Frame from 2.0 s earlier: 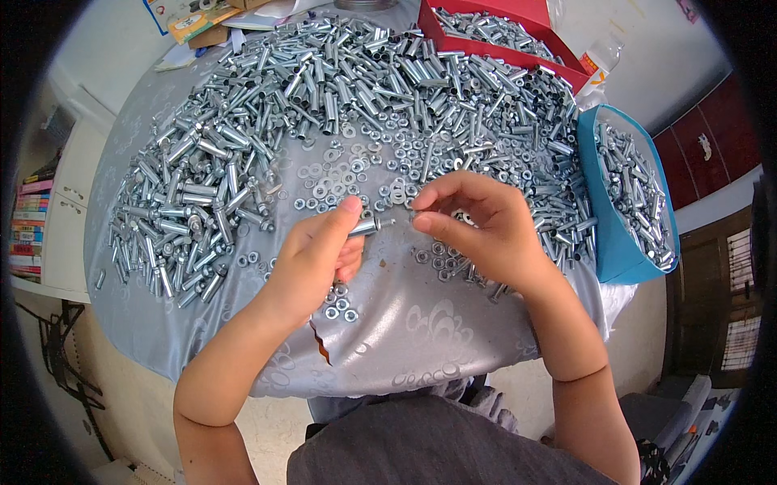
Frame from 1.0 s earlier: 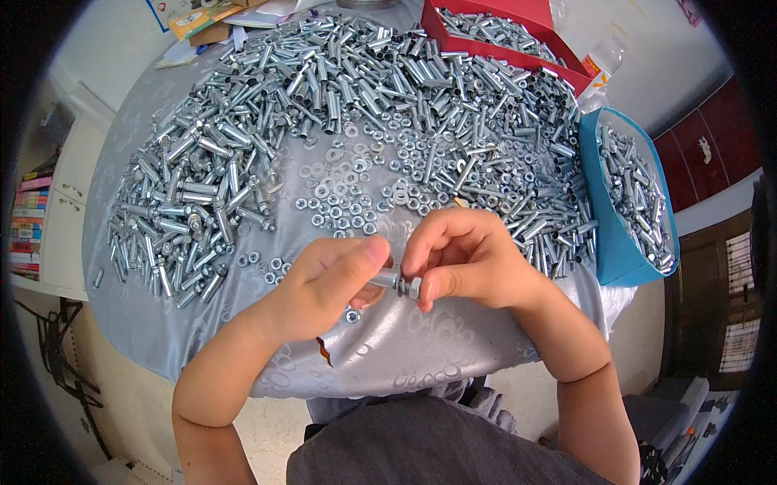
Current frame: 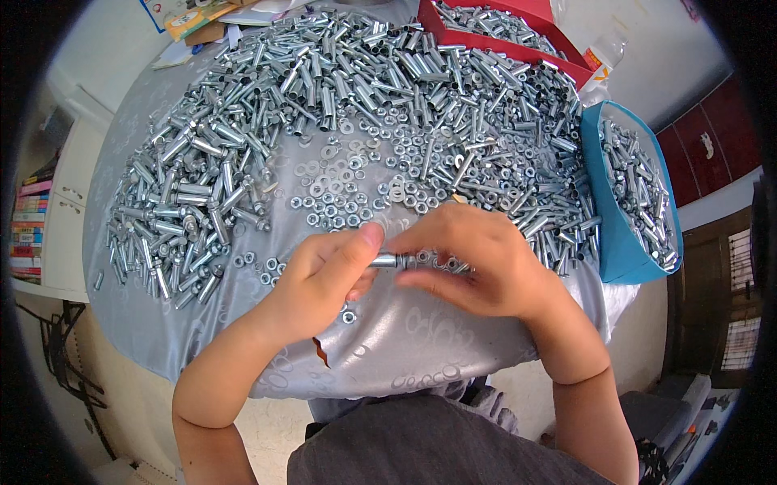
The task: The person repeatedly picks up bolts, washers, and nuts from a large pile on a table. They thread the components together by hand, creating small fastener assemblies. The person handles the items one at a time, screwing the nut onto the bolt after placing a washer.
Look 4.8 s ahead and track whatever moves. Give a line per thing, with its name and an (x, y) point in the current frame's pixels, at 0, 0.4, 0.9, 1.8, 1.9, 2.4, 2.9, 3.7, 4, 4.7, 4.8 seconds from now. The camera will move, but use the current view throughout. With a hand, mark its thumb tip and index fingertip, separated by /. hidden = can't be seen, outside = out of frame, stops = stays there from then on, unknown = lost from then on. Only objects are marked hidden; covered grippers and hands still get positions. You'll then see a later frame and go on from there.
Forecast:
silver sleeve anchor bolt: (385, 259) (388, 257) (390, 253) (396, 258) (397, 255) (407, 263) (395, 266) (384, 224) hidden hidden hidden
left hand: (370, 223)/(366, 284) (370, 223)/(366, 280) (383, 235)/(386, 270) (383, 247)/(387, 275) (384, 244)/(388, 272) (398, 251)/(404, 273) (406, 287)/(378, 260) (384, 239)/(361, 222) (152, 127)/(185, 131) (236, 145)/(263, 158) (270, 153)/(288, 174)
right hand: (408, 276)/(407, 240) (418, 275)/(418, 242) (418, 270)/(420, 239) (417, 270)/(418, 232) (422, 273)/(422, 239) (409, 286)/(416, 248) (414, 235)/(437, 298) (428, 205)/(452, 249) (458, 172)/(471, 211) (569, 107)/(561, 115) (553, 117)/(562, 113)

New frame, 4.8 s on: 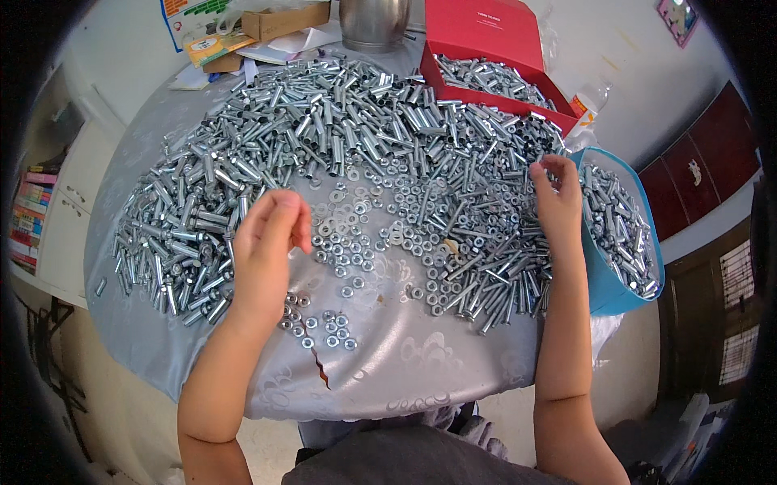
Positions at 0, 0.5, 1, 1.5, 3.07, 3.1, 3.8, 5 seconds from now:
silver sleeve anchor bolt: hidden hidden hidden (380, 261) (364, 279) (365, 280) (340, 246) (376, 269)
left hand: (289, 194)/(303, 214) (352, 240)/(354, 247) (370, 260)/(367, 267) (382, 271)/(384, 258) (397, 283)/(372, 293) (396, 283)/(370, 294) (319, 228)/(314, 280) (364, 248)/(353, 298)
right hand: (536, 166)/(545, 161) (506, 189)/(508, 170) (504, 193)/(501, 183) (414, 275)/(404, 259) (405, 273)/(406, 269) (406, 274)/(407, 269) (434, 232)/(436, 219) (410, 266)/(407, 274)

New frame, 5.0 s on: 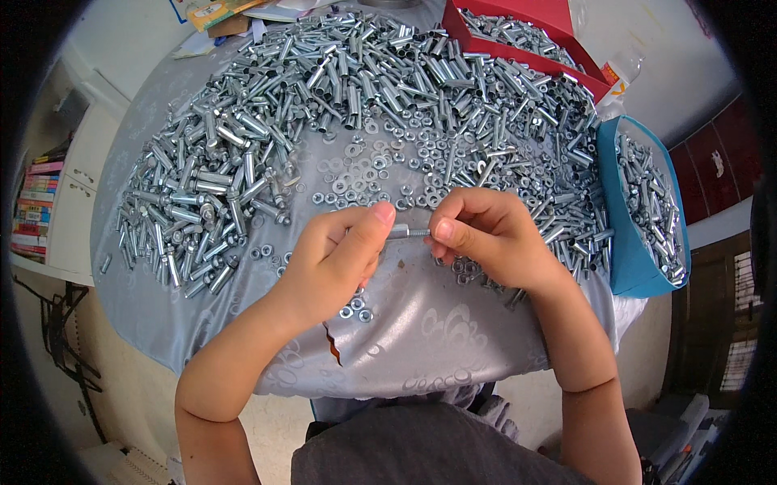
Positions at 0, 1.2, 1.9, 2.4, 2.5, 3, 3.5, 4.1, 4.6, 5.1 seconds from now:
silver sleeve anchor bolt: (398, 232) (402, 242) (343, 200) (306, 175) (309, 174) (309, 176) (315, 182) (317, 186) (357, 214) (388, 231)
small silver washer: hidden hidden hidden hidden hidden hidden hidden hidden (468, 210) (432, 227)
right hand: (438, 228)/(433, 238) (423, 251)/(420, 234) (461, 201)/(456, 186) (498, 197)/(491, 178) (507, 196)/(498, 180) (526, 186)/(509, 174) (521, 219)/(523, 210) (511, 219)/(517, 216) (478, 214)/(475, 208) (443, 239)/(437, 224)

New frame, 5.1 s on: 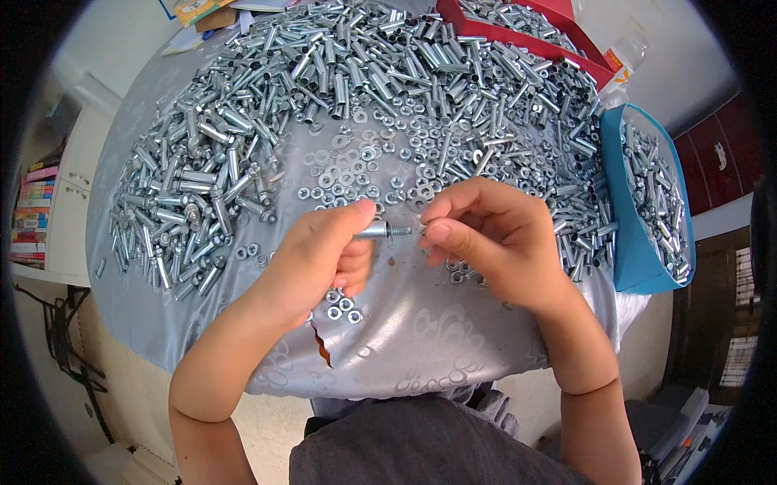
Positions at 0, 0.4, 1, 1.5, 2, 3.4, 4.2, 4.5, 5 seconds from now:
silver sleeve anchor bolt: (374, 229) (384, 242) (380, 246) (343, 204) (355, 208) (383, 228) (396, 259) stops
small silver washer: (421, 224) (414, 240) (399, 249) (362, 201) (373, 205) (397, 227) hidden hidden hidden
silver hex nut: hidden hidden hidden hidden (435, 256) (412, 231) (423, 264) (424, 264) (424, 257)
left hand: (365, 201)/(335, 256) (377, 208)/(345, 265) (373, 207)/(349, 268) (332, 172)/(302, 237) (346, 177)/(311, 237) (367, 203)/(355, 260) (389, 233)/(382, 274) (391, 241)/(392, 271) (389, 238)/(399, 263)
right hand: (433, 238)/(427, 220) (422, 247)/(420, 230) (425, 264)/(426, 223) (447, 266)/(446, 247) (451, 263)/(450, 244) (412, 262)/(411, 230) (419, 280)/(428, 251) (418, 285)/(428, 251) (419, 277)/(429, 243)

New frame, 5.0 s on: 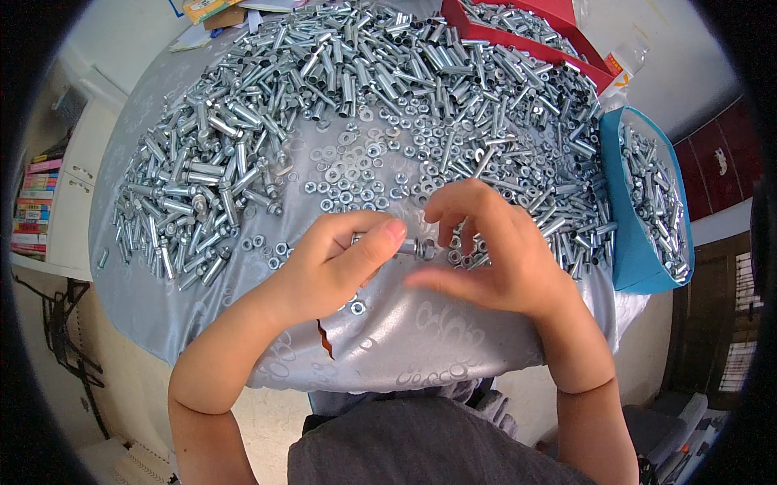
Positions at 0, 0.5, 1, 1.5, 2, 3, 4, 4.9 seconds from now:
silver sleeve anchor bolt: (404, 246) (405, 248) (411, 256) (412, 251) (417, 256) (352, 191) hidden hidden
left hand: (395, 229)/(404, 255) (394, 230)/(406, 250) (403, 240)/(412, 257) (399, 237)/(411, 256) (403, 242)/(404, 264) (367, 200)/(351, 203) (299, 133)/(340, 169) (284, 133)/(329, 163)
right hand: (424, 268)/(434, 235) (429, 277)/(440, 244) (435, 277)/(445, 249) (429, 274)/(433, 248) (427, 283)/(440, 245) (442, 200)/(448, 258) (446, 184)/(441, 196) (546, 160)/(562, 158)

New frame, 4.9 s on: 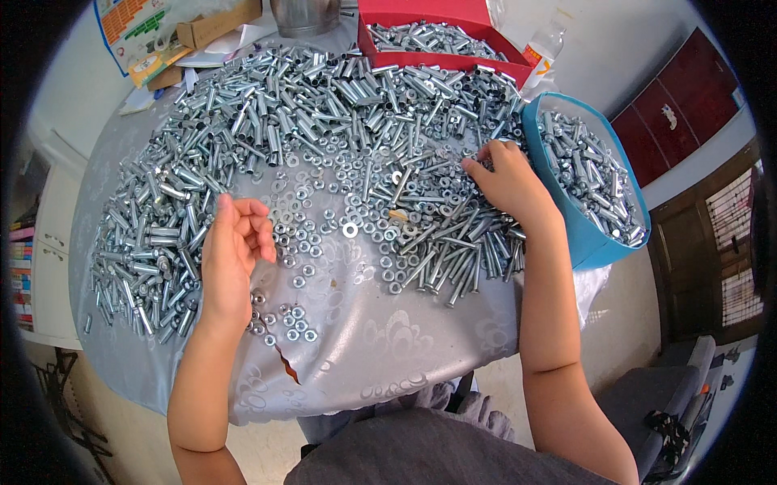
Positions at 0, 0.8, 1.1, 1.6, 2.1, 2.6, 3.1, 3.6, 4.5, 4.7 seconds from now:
long silver bolt: (402, 186) (402, 186) (402, 186) (402, 186) (402, 186) (387, 194) (331, 254) (299, 235) (303, 243) (306, 262)
silver tubular sleeve: hidden hidden hidden hidden hidden hidden hidden (486, 165) (347, 234) (341, 250)
left hand: (218, 195)/(262, 213) (232, 199)/(266, 215) (239, 199)/(271, 217) (242, 201)/(274, 216) (246, 201)/(277, 216) (268, 213)/(293, 222) (306, 249)/(308, 280) (276, 217)/(271, 258) (273, 217)/(290, 256) (289, 238)/(303, 277)
right hand: (469, 165)/(487, 158) (441, 182)/(436, 146) (423, 187)/(418, 156) (429, 187)/(436, 157) (424, 185)/(425, 171) (411, 187)/(409, 178) (364, 247)/(352, 232) (498, 173)/(482, 157) (356, 249)/(352, 226) (348, 262)/(341, 238)

